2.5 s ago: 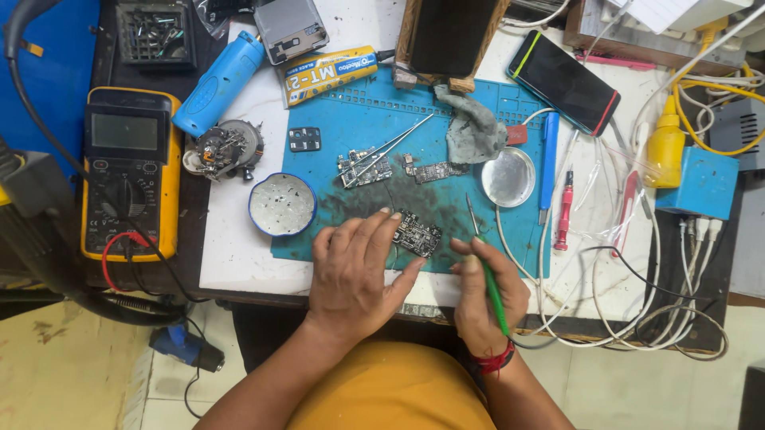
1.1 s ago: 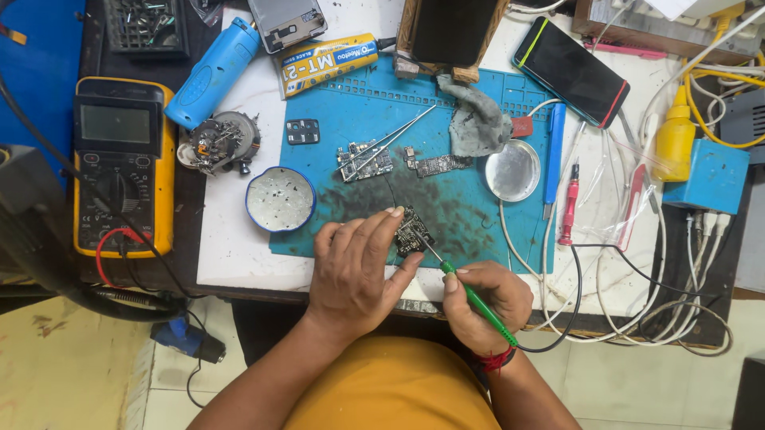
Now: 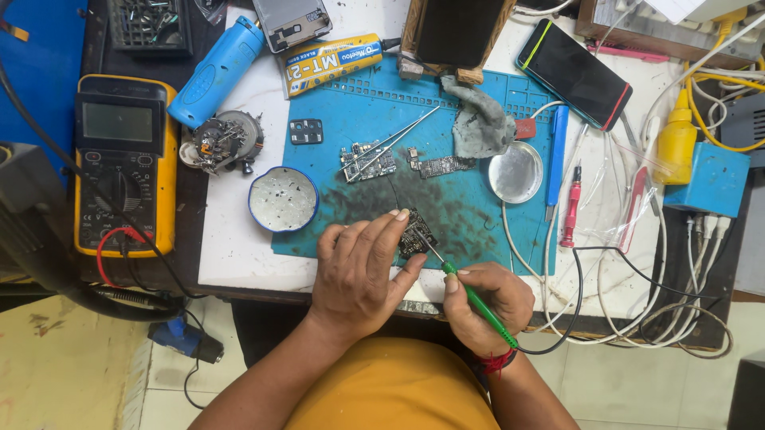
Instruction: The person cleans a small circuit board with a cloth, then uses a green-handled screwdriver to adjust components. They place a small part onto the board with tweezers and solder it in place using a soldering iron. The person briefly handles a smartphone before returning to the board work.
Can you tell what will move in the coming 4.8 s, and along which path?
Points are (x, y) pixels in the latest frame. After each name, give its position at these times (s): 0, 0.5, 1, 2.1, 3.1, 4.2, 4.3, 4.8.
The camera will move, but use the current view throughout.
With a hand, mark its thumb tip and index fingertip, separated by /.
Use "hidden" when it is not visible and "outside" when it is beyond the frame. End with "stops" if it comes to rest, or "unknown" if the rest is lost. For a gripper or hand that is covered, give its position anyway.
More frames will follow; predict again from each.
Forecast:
green-handled soldering iron: (470, 294) (468, 293) (469, 294) (470, 292) (490, 281) (474, 290) stops
right hand: (452, 276)/(465, 274) (450, 276)/(462, 273) (450, 276)/(462, 274) (454, 275)/(465, 274) (477, 272)/(490, 264) (457, 273)/(468, 272) stops

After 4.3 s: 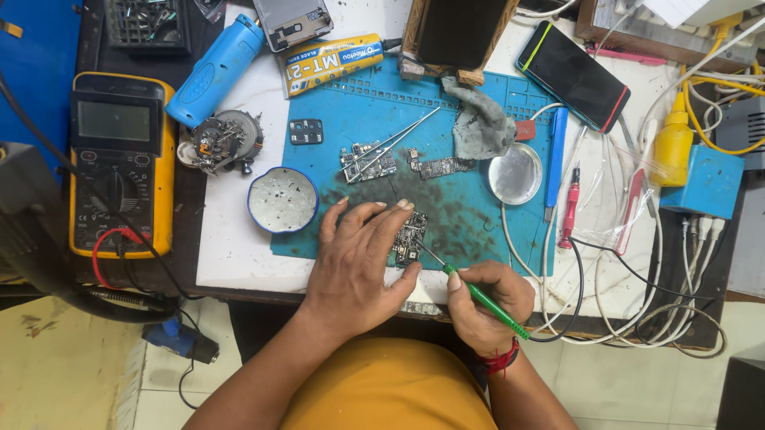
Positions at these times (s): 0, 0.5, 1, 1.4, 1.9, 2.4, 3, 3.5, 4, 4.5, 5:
right hand: (456, 274)/(466, 274) (458, 274)/(467, 274) (455, 272)/(465, 273) (457, 271)/(465, 270) (459, 272)/(468, 271) (454, 272)/(464, 272) (454, 271)/(463, 271) (453, 271)/(462, 271) (471, 270)/(484, 267) (459, 271)/(469, 269) (458, 271)/(466, 270)

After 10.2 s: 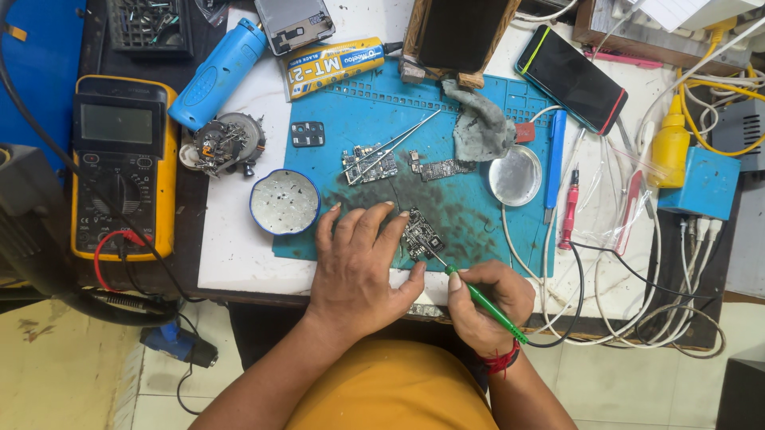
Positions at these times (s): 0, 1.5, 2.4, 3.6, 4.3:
green-handled soldering iron: (475, 293) (531, 296) (484, 286) (474, 287) (471, 287)
right hand: (457, 273)/(466, 275) (499, 266)/(500, 259) (467, 269)/(477, 262) (456, 272)/(467, 269) (455, 271)/(465, 267)

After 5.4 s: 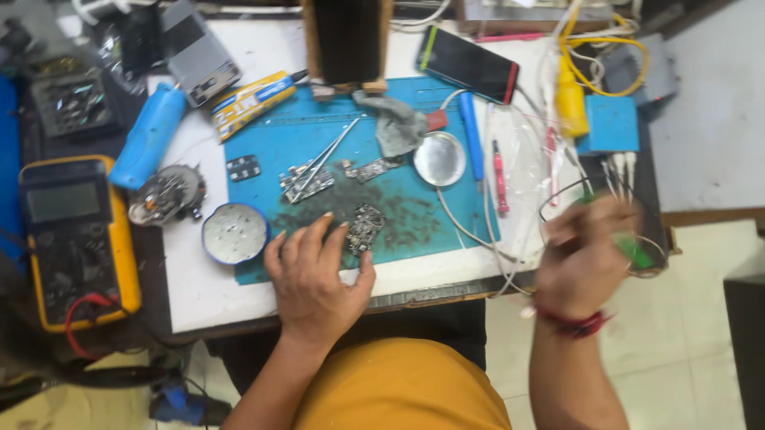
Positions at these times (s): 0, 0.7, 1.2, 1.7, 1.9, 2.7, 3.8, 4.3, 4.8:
green-handled soldering iron: (624, 245) (714, 95) (688, 73) (688, 79) (688, 79) (688, 79) hidden hidden hidden
silver metal tweezers: (323, 159) (323, 159) (323, 159) (323, 159) (337, 148) (431, 270) (464, 272) (460, 274) (489, 245)
left hand: (365, 255)/(343, 227) (360, 252)/(337, 225) (366, 251)/(347, 223) (336, 193)/(316, 178) (317, 179)/(316, 178) (406, 292)/(398, 276) (406, 287)/(409, 286) (412, 296)/(403, 290) (285, 246)/(207, 238)
right hand: (606, 208)/(602, 206) (718, 56)/(690, 62) (728, 41)/(693, 60) (478, 216)/(476, 212) (440, 262)/(437, 252) (437, 258)/(422, 244) (474, 261)/(472, 248) (460, 267)/(465, 253) (459, 230)/(465, 221)

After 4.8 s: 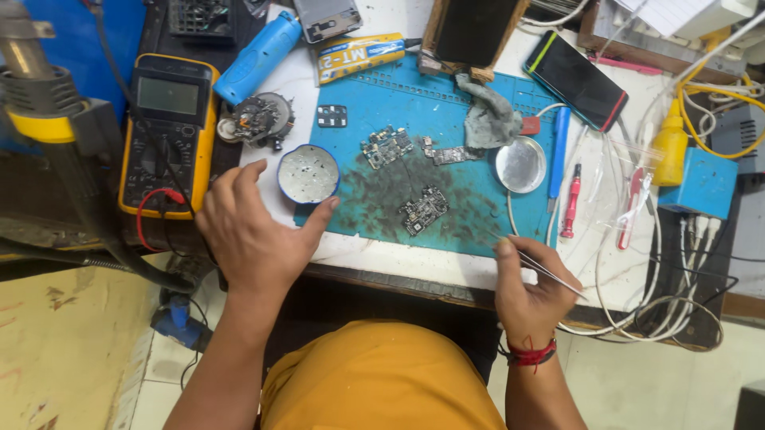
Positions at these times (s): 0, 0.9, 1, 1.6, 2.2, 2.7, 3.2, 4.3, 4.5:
silver metal tweezers: (538, 266) (455, 277) (454, 278) (461, 277) (489, 258) (526, 249) (515, 252) (461, 258) (454, 253)
round blue tub of white flux paste: (308, 174) (394, 241) (394, 242) (396, 245) (300, 170) stops
left hand: (333, 204)/(266, 172) (406, 269)/(367, 211) (406, 269)/(368, 214) (405, 273)/(370, 215) (366, 226)/(326, 177) (415, 240)/(415, 208) (398, 221)/(397, 188) (408, 240)/(403, 201) (405, 238)/(404, 202)
right hand: (503, 245)/(512, 237) (433, 265)/(443, 257) (433, 264)/(441, 256) (438, 271)/(449, 259) (471, 256)/(478, 240) (515, 251)/(521, 242) (504, 256)/(512, 244) (444, 261)/(447, 247) (442, 261)/(444, 247)

